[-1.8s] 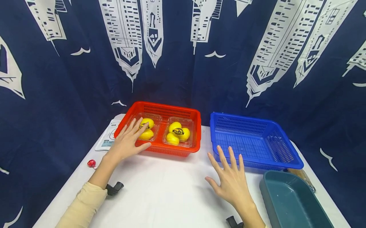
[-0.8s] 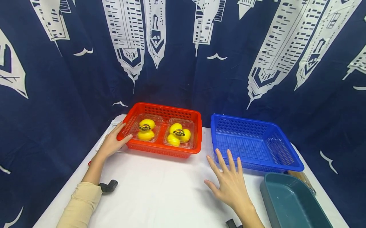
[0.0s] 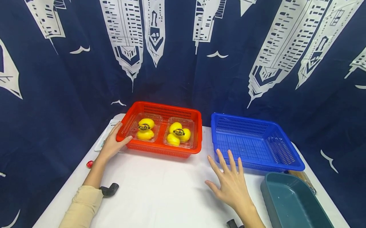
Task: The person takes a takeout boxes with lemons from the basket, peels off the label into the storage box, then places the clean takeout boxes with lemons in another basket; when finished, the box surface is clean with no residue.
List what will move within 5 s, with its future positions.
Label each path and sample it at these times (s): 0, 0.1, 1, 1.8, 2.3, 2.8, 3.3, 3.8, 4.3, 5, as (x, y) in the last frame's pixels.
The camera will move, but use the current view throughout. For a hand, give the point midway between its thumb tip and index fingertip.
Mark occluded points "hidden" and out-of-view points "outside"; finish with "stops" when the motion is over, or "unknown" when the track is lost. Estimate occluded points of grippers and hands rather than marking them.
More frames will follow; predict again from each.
black and yellow sticker label: (179, 132) (179, 132) (179, 132) (179, 132) (179, 132) (174, 131) (173, 131) (172, 129) (171, 128) (171, 125)

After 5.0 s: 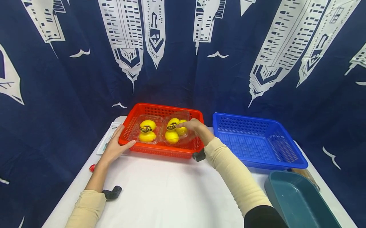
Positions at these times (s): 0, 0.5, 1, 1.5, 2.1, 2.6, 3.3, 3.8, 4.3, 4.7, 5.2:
clear plastic box with three lemons: (177, 129) (180, 126) (188, 128) (203, 137) (212, 157) (213, 173) (213, 187) stops
black and yellow sticker label: (173, 127) (176, 123) (185, 124) (202, 134) (211, 157) (212, 173) (212, 188) stops
right hand: (185, 126) (190, 125) (201, 128) (216, 139) (225, 159) (225, 176) (225, 190) stops

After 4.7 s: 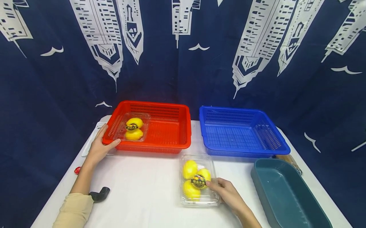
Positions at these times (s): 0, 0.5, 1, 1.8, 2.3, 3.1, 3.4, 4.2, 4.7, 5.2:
left hand: (116, 131) (115, 131) (129, 130) (180, 165) (186, 169) (188, 171) (188, 171) unknown
right hand: (211, 184) (211, 183) (212, 183) (212, 182) (212, 182) (212, 182) (212, 183) (216, 172) (205, 175) (204, 177)

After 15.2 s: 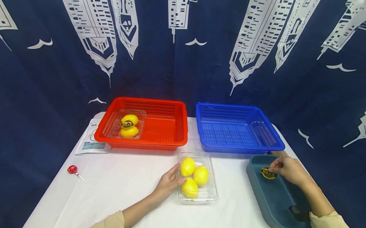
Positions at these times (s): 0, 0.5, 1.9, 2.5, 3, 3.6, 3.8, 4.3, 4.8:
right hand: (274, 170) (274, 170) (275, 168) (272, 164) (259, 162) (228, 169) (222, 168) (216, 170) (213, 172)

